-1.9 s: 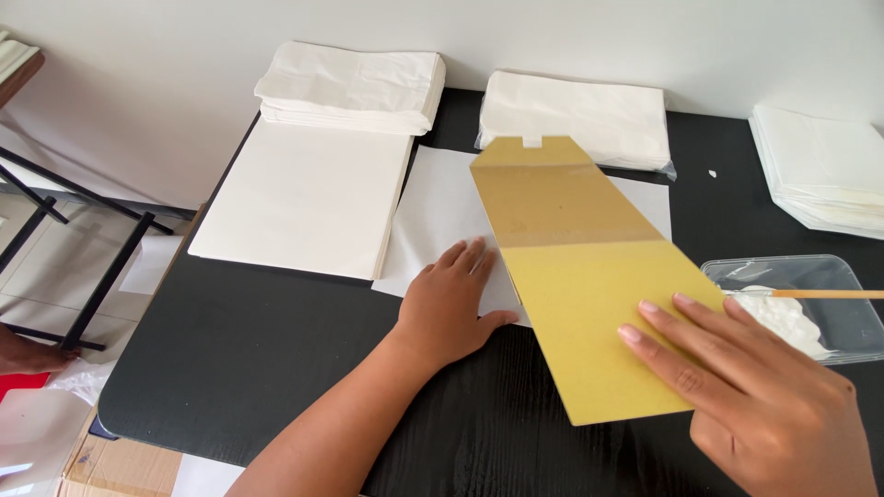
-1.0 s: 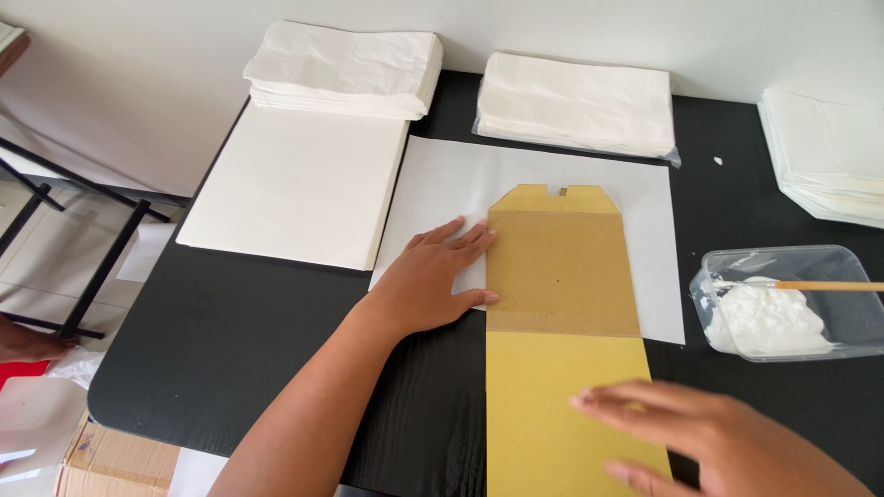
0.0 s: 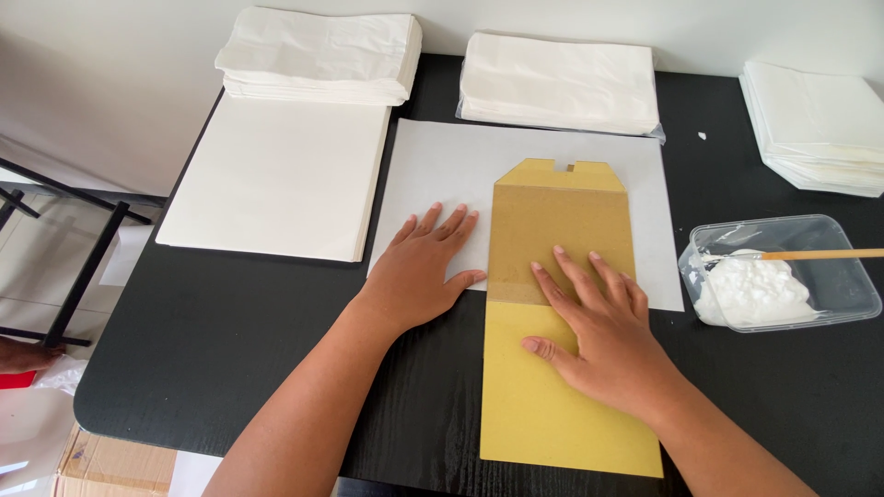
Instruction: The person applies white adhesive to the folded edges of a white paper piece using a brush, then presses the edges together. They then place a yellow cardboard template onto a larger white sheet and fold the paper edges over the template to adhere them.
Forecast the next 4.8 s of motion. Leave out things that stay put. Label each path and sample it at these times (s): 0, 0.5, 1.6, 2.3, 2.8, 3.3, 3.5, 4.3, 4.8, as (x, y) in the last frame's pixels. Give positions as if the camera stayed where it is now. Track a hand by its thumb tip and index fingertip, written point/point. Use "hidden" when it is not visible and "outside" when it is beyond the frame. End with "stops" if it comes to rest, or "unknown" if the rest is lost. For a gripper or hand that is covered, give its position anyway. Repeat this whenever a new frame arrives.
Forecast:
yellow cardboard template: (564, 309) (558, 311) (563, 312) (561, 309) (564, 311) (543, 307) (541, 308) (537, 305) (533, 303)
left hand: (479, 271)/(473, 213) (469, 246)/(480, 206) (480, 257)/(488, 212) (480, 257)/(489, 212) (542, 320)/(539, 248) (521, 315)/(515, 246) (519, 316)/(511, 248) (511, 308)/(512, 240) (507, 304)/(506, 237)
right hand: (527, 341)/(532, 267) (524, 329)/(545, 255) (517, 315)/(531, 243) (516, 311)/(531, 241) (649, 243)/(632, 204) (618, 267)/(613, 240) (621, 267)/(615, 241) (627, 274)/(651, 230) (630, 275)/(659, 233)

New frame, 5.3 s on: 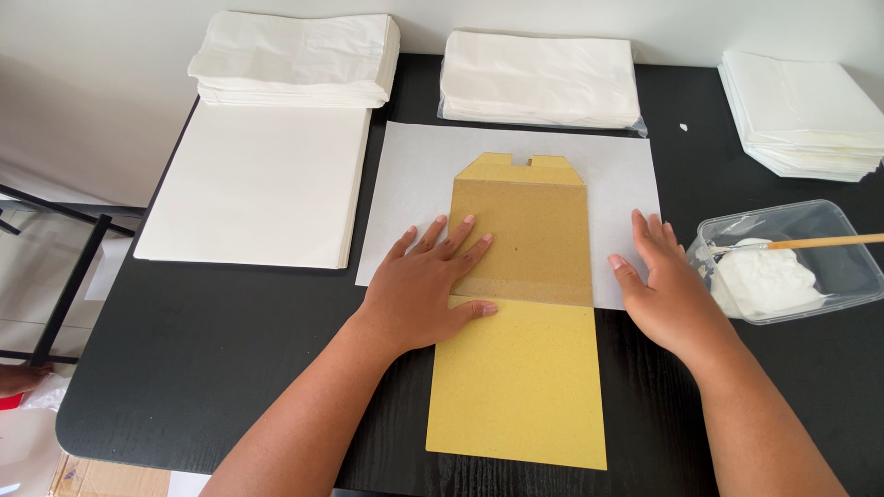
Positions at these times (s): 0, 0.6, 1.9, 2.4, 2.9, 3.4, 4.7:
white paper sheet: (514, 211) (514, 211) (510, 211) (504, 211) (511, 212) (500, 212) (496, 208)
right hand: (618, 260)/(638, 214) (610, 271)/(633, 218) (590, 316)/(627, 243) (617, 251)/(627, 223) (604, 244)/(610, 243) (556, 274)/(551, 264) (577, 310)/(576, 309)

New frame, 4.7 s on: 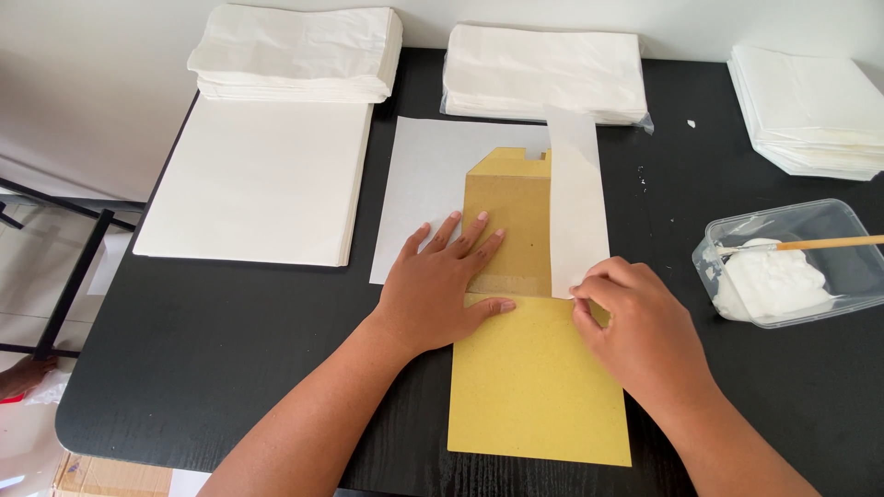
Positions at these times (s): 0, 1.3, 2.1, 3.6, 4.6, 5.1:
left hand: (513, 302)/(499, 234) (527, 202)/(526, 157) (549, 259)/(553, 184) (576, 288)/(592, 232) (574, 284)/(597, 241) (578, 290)/(599, 244)
right hand: (582, 308)/(581, 307) (562, 310)/(559, 303) (570, 317)/(591, 258) (576, 326)/(612, 290) (528, 404)/(552, 337) (548, 371)/(591, 303)

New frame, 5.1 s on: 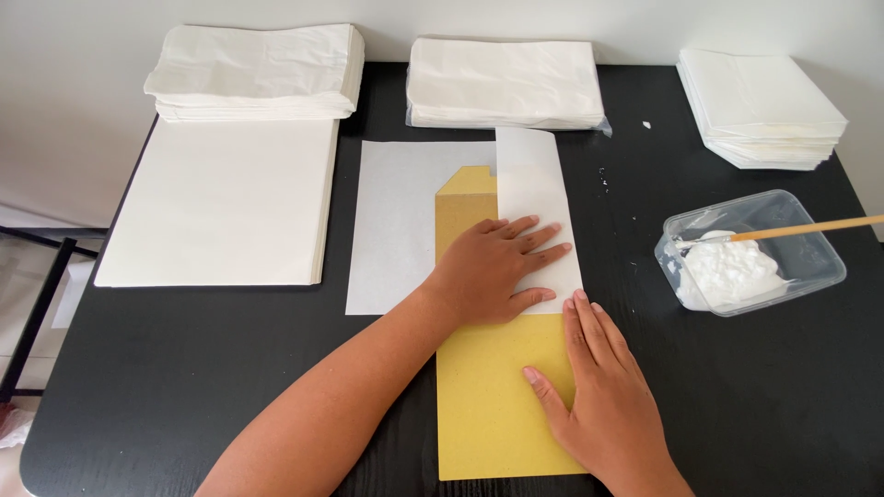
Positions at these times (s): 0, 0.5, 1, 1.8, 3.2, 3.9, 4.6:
left hand: (553, 290)/(570, 244) (575, 258)/(581, 207) (569, 192)/(559, 144) (596, 271)/(591, 204) (581, 180)/(566, 133) (597, 243)/(588, 184) (585, 199)/(569, 143)

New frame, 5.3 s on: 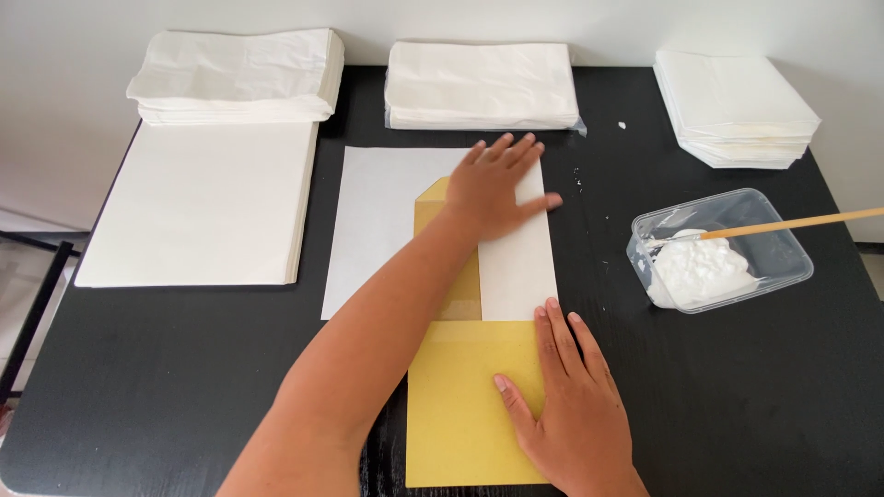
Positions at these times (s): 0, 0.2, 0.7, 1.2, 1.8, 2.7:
white paper sheet: (443, 229) (444, 226) (446, 230) (442, 230) (443, 230) (465, 230)
left hand: (555, 195)/(540, 145) (535, 166)/(529, 132) (375, 250)/(337, 211) (398, 256)/(342, 192) (412, 257)/(369, 174) (430, 263)/(411, 212)

